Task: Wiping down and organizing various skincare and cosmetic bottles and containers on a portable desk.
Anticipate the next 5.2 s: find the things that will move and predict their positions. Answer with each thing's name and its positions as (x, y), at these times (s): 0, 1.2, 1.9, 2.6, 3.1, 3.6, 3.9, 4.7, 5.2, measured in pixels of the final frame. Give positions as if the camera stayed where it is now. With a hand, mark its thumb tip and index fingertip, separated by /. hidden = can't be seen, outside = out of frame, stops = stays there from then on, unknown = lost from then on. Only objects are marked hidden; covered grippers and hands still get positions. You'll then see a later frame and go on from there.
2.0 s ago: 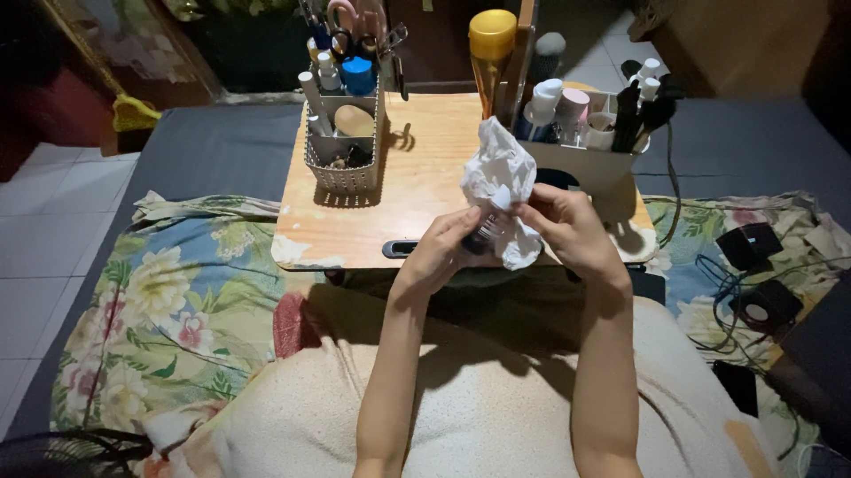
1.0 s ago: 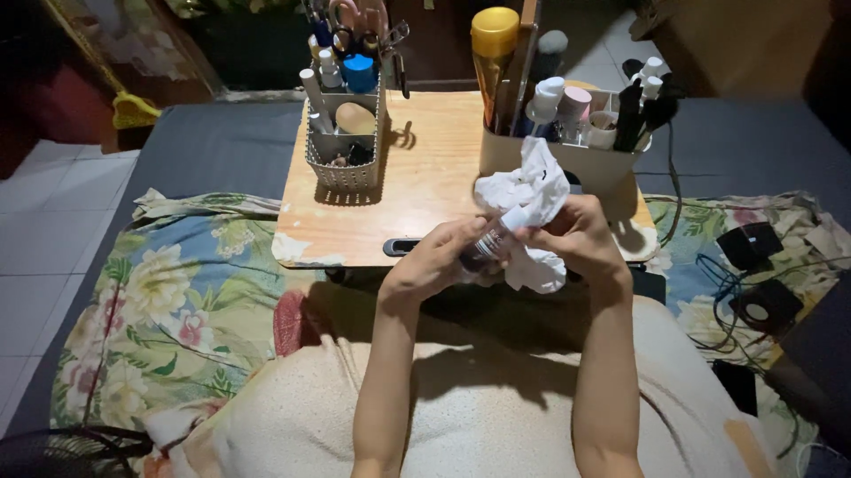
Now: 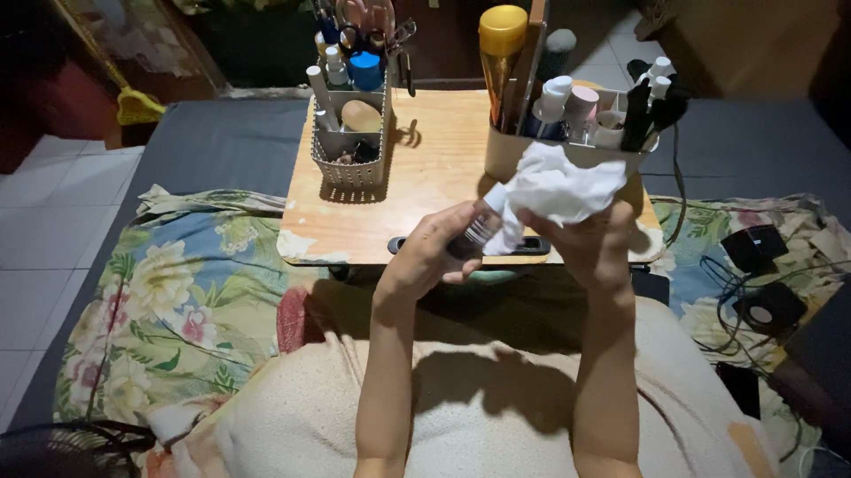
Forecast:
crumpled white wipe: (561, 186) (561, 165) (456, 152) (450, 159) (457, 185) (442, 177) (414, 166) (409, 168) (370, 176)
brownish serum bottle with white dropper: (480, 226) (485, 225) (493, 179) (473, 208) (476, 230) (466, 234) (453, 209) (453, 221) (448, 237)
left hand: (466, 208)/(497, 218) (465, 210)/(495, 208) (461, 193)/(445, 175) (417, 182)/(456, 184) (448, 198)/(458, 191) (440, 195)/(447, 182) (414, 181)/(418, 172) (412, 188)/(409, 173) (363, 187)/(370, 173)
right hand: (529, 218)/(537, 186) (531, 197)/(531, 174) (475, 205)/(457, 192) (457, 220)/(481, 190) (472, 249)/(487, 210) (475, 221)/(459, 204) (446, 227)/(458, 199) (469, 225)/(454, 241) (475, 221)/(438, 237)

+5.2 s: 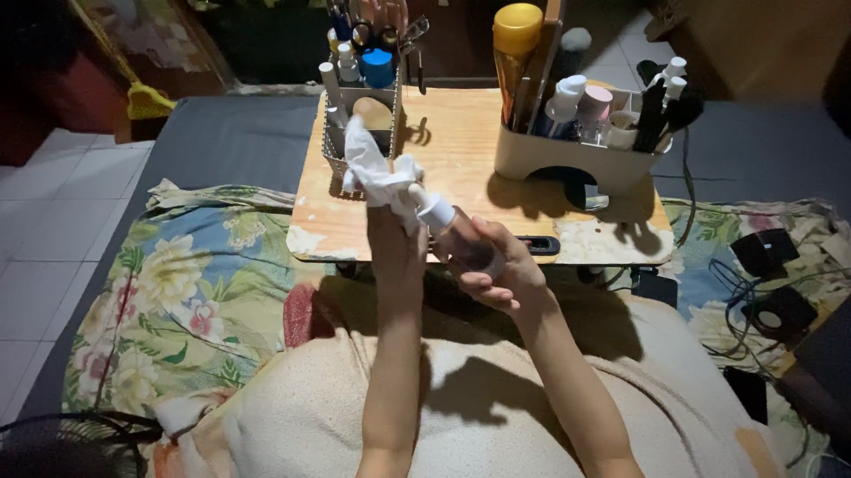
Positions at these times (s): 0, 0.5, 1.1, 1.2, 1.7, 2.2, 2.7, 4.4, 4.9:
crumpled white wipe: (379, 173) (437, 170) (521, 178) (527, 184) (495, 167) (464, 199) (375, 170) (566, 184) (560, 186)
brownish serum bottle with white dropper: (456, 234) (476, 221) (566, 152) (580, 151) (522, 158) (523, 166) (446, 149) (425, 142) (425, 142)
left hand: (372, 183)/(379, 170) (444, 193)/(450, 194) (544, 228)/(533, 223) (557, 234)/(532, 240) (545, 231)/(516, 195) (483, 212)/(475, 216) (363, 177)/(391, 189) unknown
right hand: (484, 218)/(446, 234) (495, 207)/(468, 229) (533, 228)/(527, 193) (545, 215)/(536, 186) (519, 219)/(499, 189) (508, 183)/(508, 175) (434, 163)/(450, 146) (586, 179)/(575, 176) (575, 179)/(576, 192)

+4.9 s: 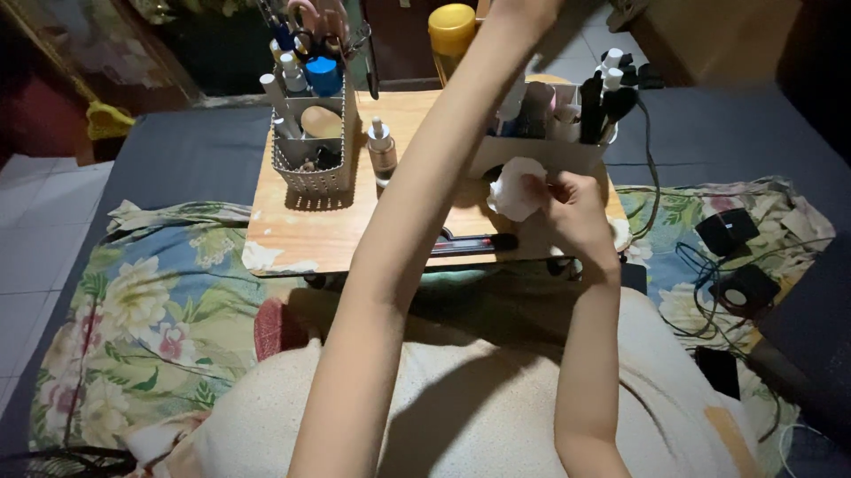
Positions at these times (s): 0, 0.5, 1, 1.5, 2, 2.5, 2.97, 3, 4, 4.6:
crumpled white wipe: (516, 189) (501, 184) (427, 220) (412, 195) (426, 222) (407, 231) (415, 210) (411, 212) (427, 194) (435, 207)
clear bottle with yellow-green label: hidden (469, 56) (383, 208) (399, 206) (419, 217) (397, 223) (407, 197) (404, 198) (412, 181) (415, 198)
right hand: (529, 180)/(532, 193) (511, 178)/(509, 184) (452, 212)/(453, 200) (413, 228)/(427, 182) (416, 223)/(442, 199) (395, 260)/(393, 226) (394, 232)/(408, 189) (397, 237)/(404, 197) (412, 213)/(420, 190) (416, 224)/(424, 195)

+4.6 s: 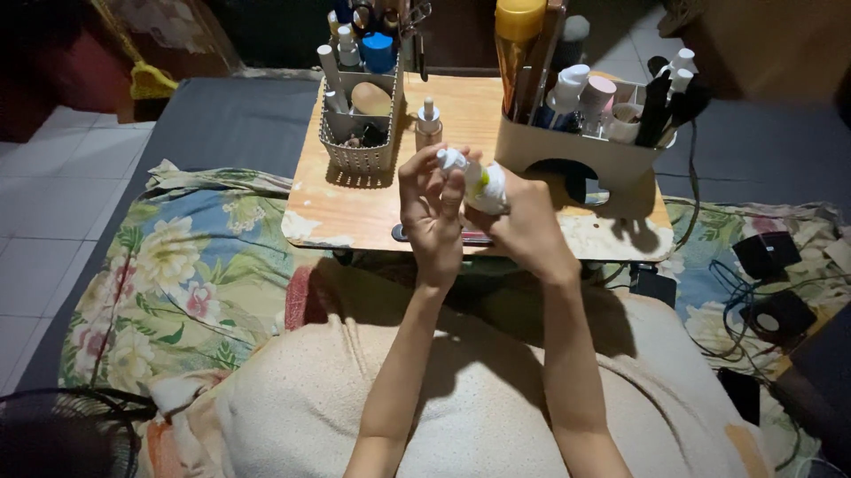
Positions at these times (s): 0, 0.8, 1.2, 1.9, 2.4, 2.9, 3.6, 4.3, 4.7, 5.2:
crumpled white wipe: (488, 190) (423, 216) (464, 189) (459, 213) (481, 233) (519, 220) (573, 219) (526, 134) (535, 145) (540, 196)
clear bottle with yellow-green label: (472, 178) (401, 183) (461, 179) (455, 179) (468, 197) (478, 191) (532, 181) (497, 192) (504, 195) (498, 236)
left hand: (461, 180)/(445, 149) (374, 165)/(386, 138) (470, 183)/(467, 146) (446, 170)/(471, 155) (443, 173)/(450, 162) (462, 182)/(478, 155) (514, 219)/(505, 140) (494, 218)/(499, 177) (496, 215)/(501, 189) (509, 223)/(509, 226)
right hand: (467, 205)/(477, 177) (434, 265)/(417, 197) (469, 195)/(477, 160) (459, 208)/(471, 158) (466, 228)/(464, 229) (513, 213)/(506, 207) (542, 185)/(553, 141) (553, 194)/(543, 151) (559, 182)/(564, 159) (532, 217)/(525, 206)

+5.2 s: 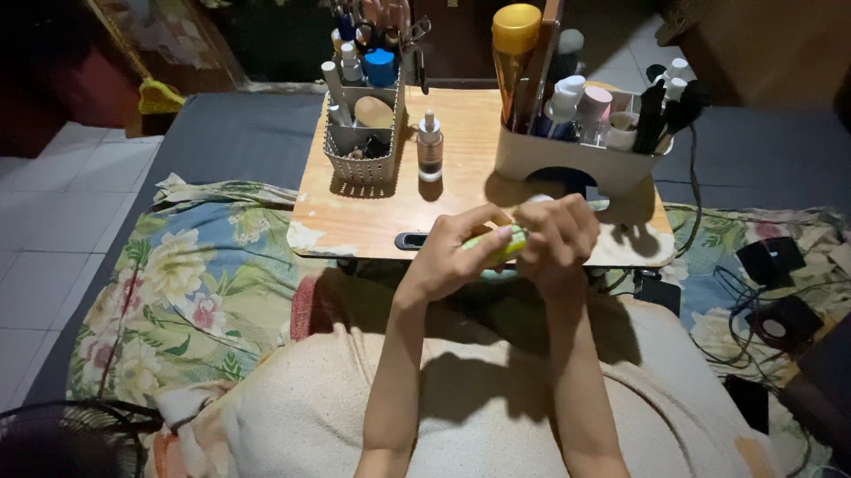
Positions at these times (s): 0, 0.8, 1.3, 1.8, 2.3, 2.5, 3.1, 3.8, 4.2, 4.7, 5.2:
crumpled white wipe: (537, 203) (564, 197) (545, 205) (526, 213) (527, 200) (525, 194) (532, 225) (575, 191) (574, 196) (572, 228) (631, 228)
clear bottle with yellow-green label: (496, 243) (440, 182) (466, 187) (437, 180) (502, 212) (497, 219) (486, 194) (465, 55) (454, 107) (450, 122) (449, 117)
left hand: (507, 230)/(508, 233) (436, 186)/(456, 153) (450, 188)/(478, 161) (431, 202)/(401, 153) (519, 226)/(516, 172) (531, 242)/(518, 197) (459, 208)/(463, 159) (484, 52)/(458, 20) (464, 95)/(450, 61) (453, 108)/(445, 76) (549, 35)/(550, 32)
right hand: (529, 223)/(523, 213) (590, 183)/(581, 150) (467, 210)/(485, 170) (541, 191)/(536, 155) (533, 210)/(531, 162) (550, 205)/(518, 174) (556, 186)/(549, 167) (585, 184)/(586, 175) (587, 188)/(593, 178) (577, 214)/(571, 192) (636, 188)/(642, 204)

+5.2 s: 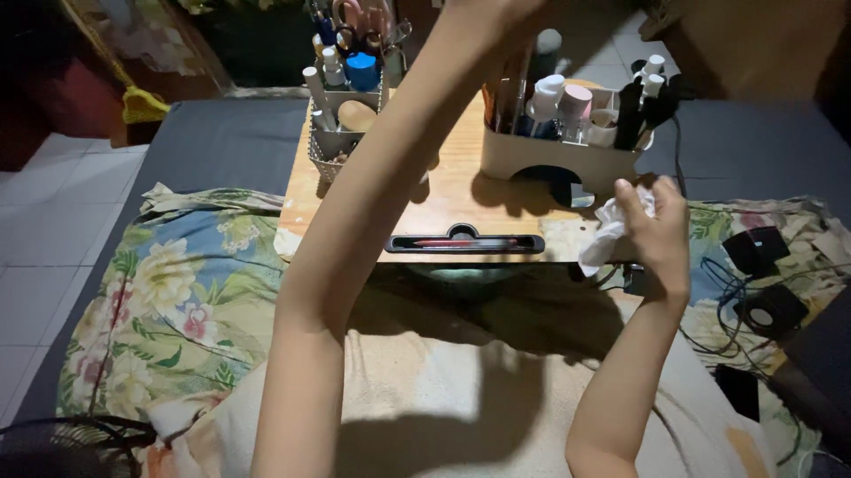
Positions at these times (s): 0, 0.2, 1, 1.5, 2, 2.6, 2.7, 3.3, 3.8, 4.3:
crumpled white wipe: (612, 226) (634, 215) (645, 218) (652, 228) (500, 187) (461, 214) (475, 214) (532, 204) (498, 210) (540, 185)
pink cosmetic bottle with black end: (574, 109) (574, 109) (578, 90) (394, 62) (449, 189) (469, 188) (484, 181) (485, 228) (487, 230) (494, 196)
left hand: (526, 37)/(526, 35) (590, 36)/(587, 38) (582, 88)/(615, 55) (395, 73)/(384, 30) (418, 162)/(464, 151) (418, 184)/(481, 169) (445, 190)/(495, 186) (454, 189)/(508, 210) (482, 216)/(478, 206) (481, 192)/(485, 168)
right hand: (615, 186)/(622, 202) (611, 187)/(630, 187) (643, 192)/(660, 197) (664, 209)/(648, 189) (512, 211)/(519, 200) (461, 218)/(463, 187) (473, 205)/(480, 173) (543, 182)/(547, 205) (509, 192)/(519, 214) (555, 189)/(546, 178)

